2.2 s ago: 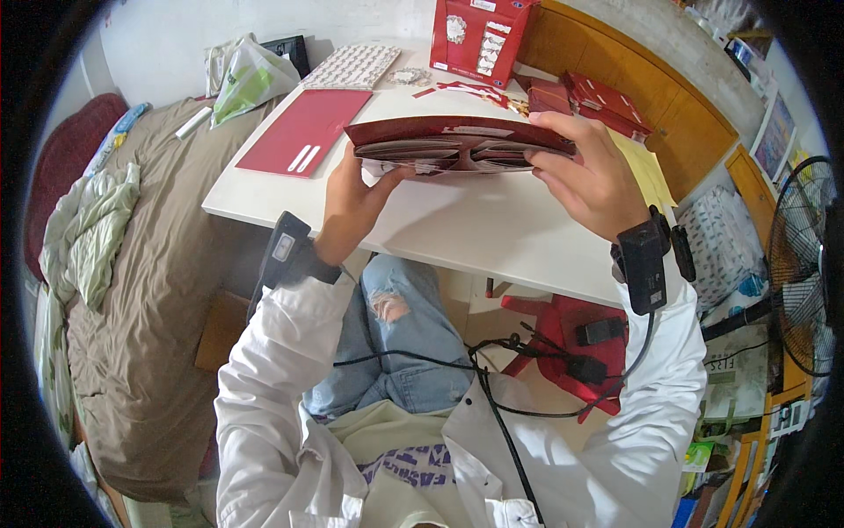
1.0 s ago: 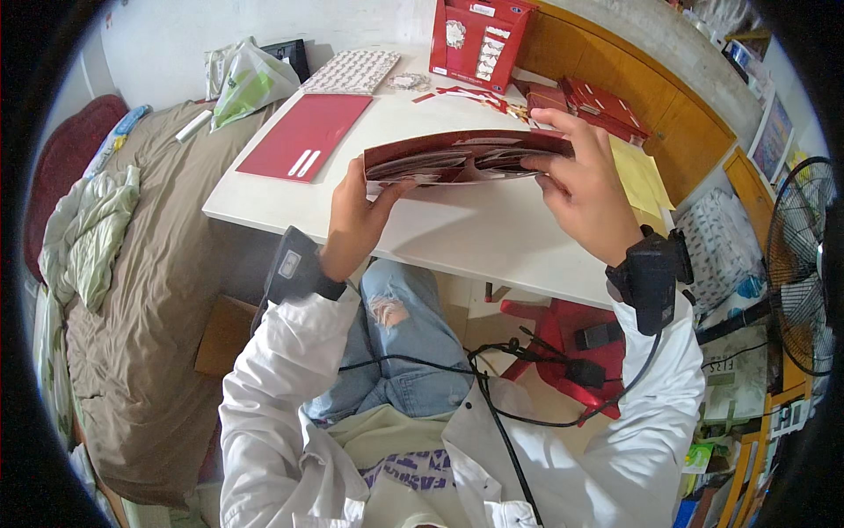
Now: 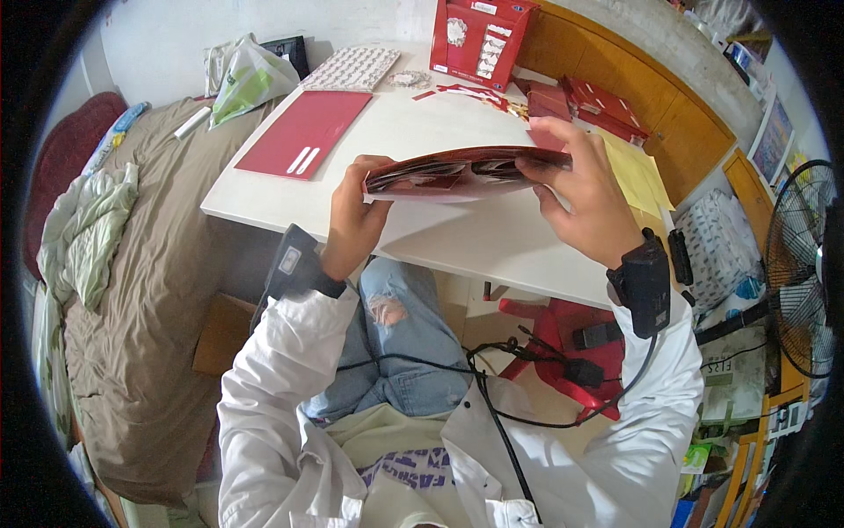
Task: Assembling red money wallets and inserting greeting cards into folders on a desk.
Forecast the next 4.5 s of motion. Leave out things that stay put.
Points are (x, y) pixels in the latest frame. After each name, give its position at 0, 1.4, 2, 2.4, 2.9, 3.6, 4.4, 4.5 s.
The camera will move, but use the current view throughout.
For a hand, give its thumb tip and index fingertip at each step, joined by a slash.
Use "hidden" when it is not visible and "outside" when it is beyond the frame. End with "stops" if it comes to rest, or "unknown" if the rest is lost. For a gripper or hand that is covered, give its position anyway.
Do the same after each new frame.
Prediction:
red cardboard wallet pack with cards: (467, 173) (460, 135) (455, 142) (457, 143) (460, 143) (460, 144) (455, 147) (453, 149)
left hand: (399, 189)/(387, 167) (391, 123)/(335, 75) (445, 103)/(491, 87) (477, 119)/(515, 97) (533, 138)/(550, 117) (432, 107)/(434, 68) (338, 110)/(339, 100) (336, 113)/(336, 102)
right hand: (544, 188)/(527, 170) (532, 112)/(565, 59) (533, 132)/(575, 102) (538, 142)/(573, 120) (543, 148)/(565, 122) (539, 152)/(553, 133) (547, 173)/(569, 148) (546, 175)/(567, 151)

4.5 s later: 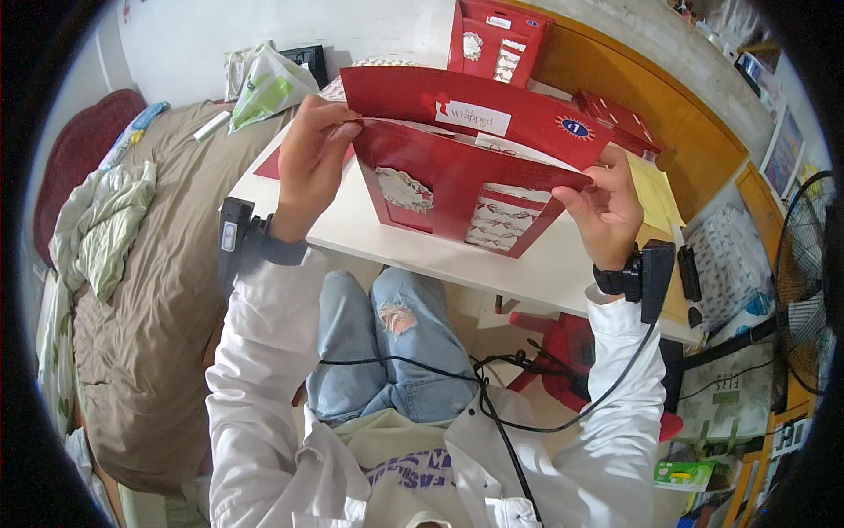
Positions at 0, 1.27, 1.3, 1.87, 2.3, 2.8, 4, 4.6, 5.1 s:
red cardboard wallet pack with cards: (466, 165) (467, 162) (468, 162) (463, 163) (467, 163) (472, 158) (464, 159) (409, 136) (408, 137)
left hand: (354, 126)/(354, 116) (478, 76)/(487, 61) (478, 77)/(489, 62) (460, 90)/(496, 81) (485, 59)/(496, 64) (485, 40)/(526, 29) (408, 145)/(373, 103) (357, 135)/(322, 110) unknown
right hand: (554, 192)/(576, 169) (549, 170)/(580, 112) (550, 169)/(581, 110) (547, 177)/(575, 107) (552, 174)/(572, 106) (557, 161)/(570, 100) (647, 128)/(631, 131) (544, 135)/(548, 135) (538, 136)/(539, 131)

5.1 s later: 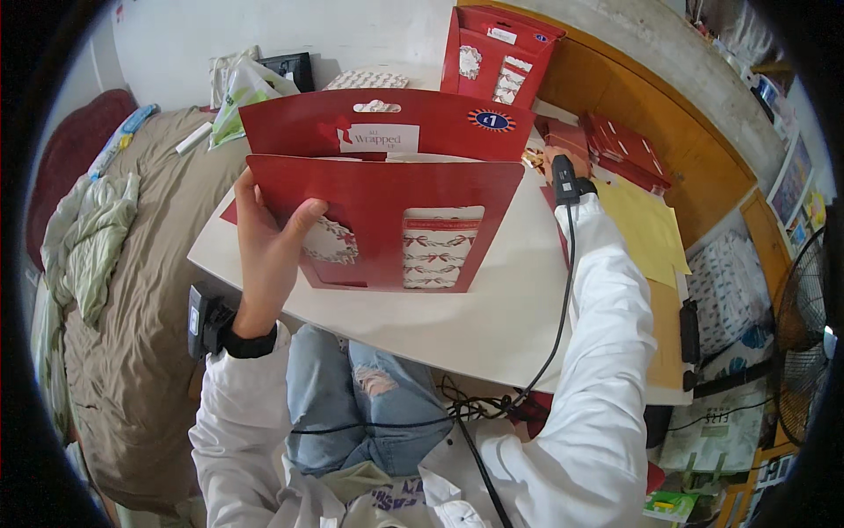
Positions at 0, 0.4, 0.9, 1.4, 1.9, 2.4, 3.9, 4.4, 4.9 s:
red cardboard wallet pack with cards: (381, 197) (379, 199) (429, 223) (449, 235) (454, 234) (455, 237) (457, 232) stops
right hand: (538, 165)/(539, 159) (553, 153)/(552, 150) (535, 230)/(593, 160) (539, 241)/(586, 194) (531, 242)/(572, 196) (534, 243)/(561, 205) (486, 218)/(486, 193) (492, 217)/(493, 199) (450, 209)/(452, 177)

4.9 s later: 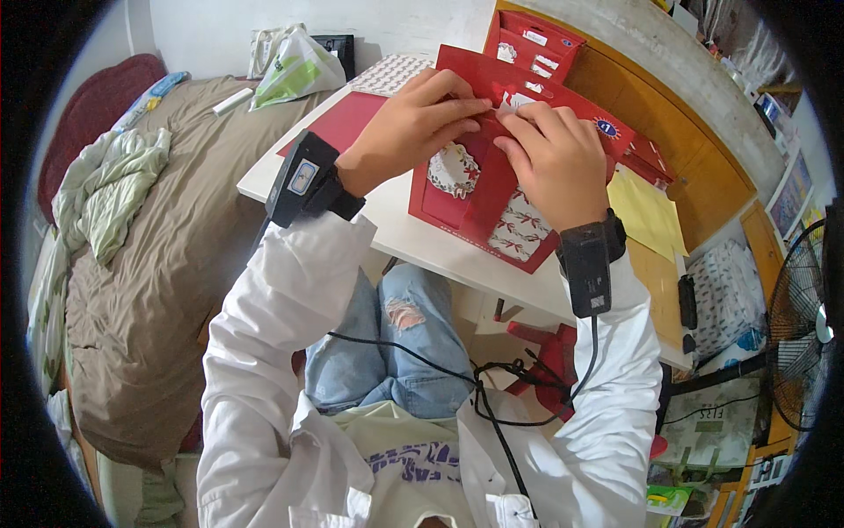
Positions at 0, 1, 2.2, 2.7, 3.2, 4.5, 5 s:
red cardboard wallet pack with cards: (508, 158) (507, 158) (520, 175) (524, 179) (524, 181) (528, 186) (526, 177)
left hand: (465, 130)/(486, 106) (435, 116)/(446, 94) (453, 152)/(449, 118) (454, 153)/(445, 124) (457, 155)/(449, 130) (461, 179)/(453, 146) (460, 159)/(456, 136)
right hand: (504, 143)/(508, 119) (504, 141)/(507, 124) (484, 151)/(467, 124) (490, 158)/(474, 136) (485, 159)/(475, 134) (495, 197)/(487, 182) (492, 171)/(486, 155)

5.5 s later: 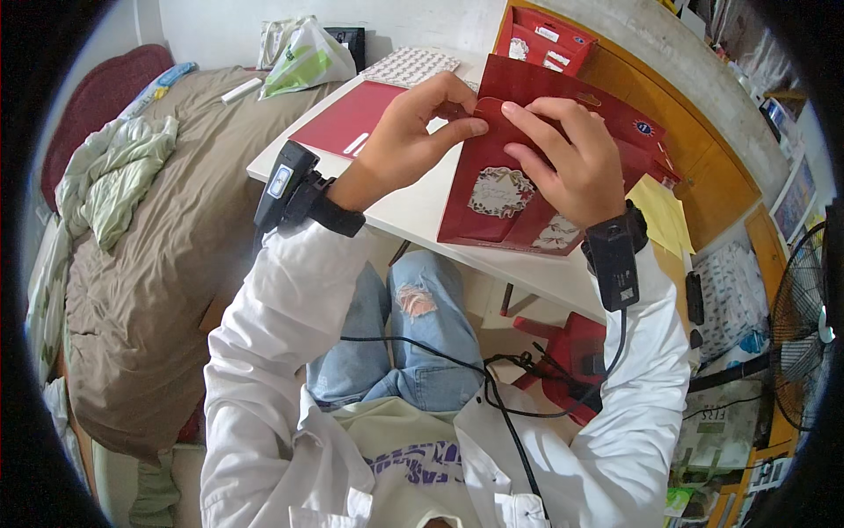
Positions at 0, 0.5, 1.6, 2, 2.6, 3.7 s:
left hand: (480, 131)/(476, 116) (487, 133)/(497, 106) (536, 136)/(571, 112) (547, 141)/(582, 117) (555, 150)/(577, 128) (518, 154)/(537, 137)
right hand: (519, 147)/(509, 108) (517, 141)/(509, 100) (572, 153)/(592, 122) (572, 157)/(589, 130) (576, 155)/(588, 132) (617, 187)/(624, 163)

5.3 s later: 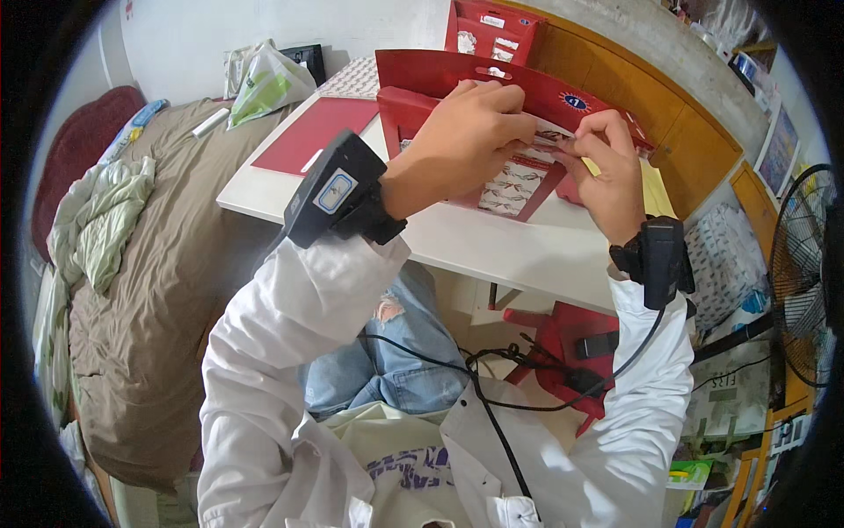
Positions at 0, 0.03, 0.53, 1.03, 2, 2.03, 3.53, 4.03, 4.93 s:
red cardboard wallet pack with cards: (483, 139) (482, 139) (499, 143) stops
left hand: (515, 145)/(523, 140) (515, 146)/(522, 140) (447, 130)/(461, 94) (445, 113)/(447, 91) (457, 134)/(469, 117) (457, 135)/(471, 117) (472, 122)/(466, 119) (481, 112)/(483, 107) (548, 126)/(540, 120)
right hand: (560, 157)/(571, 146) (560, 158)/(571, 148) (585, 155)/(593, 147) (521, 147)/(534, 127) (518, 149)/(530, 134) (517, 150)/(530, 133) (515, 133)/(522, 126) (510, 114)/(512, 108) (587, 153)/(608, 140)

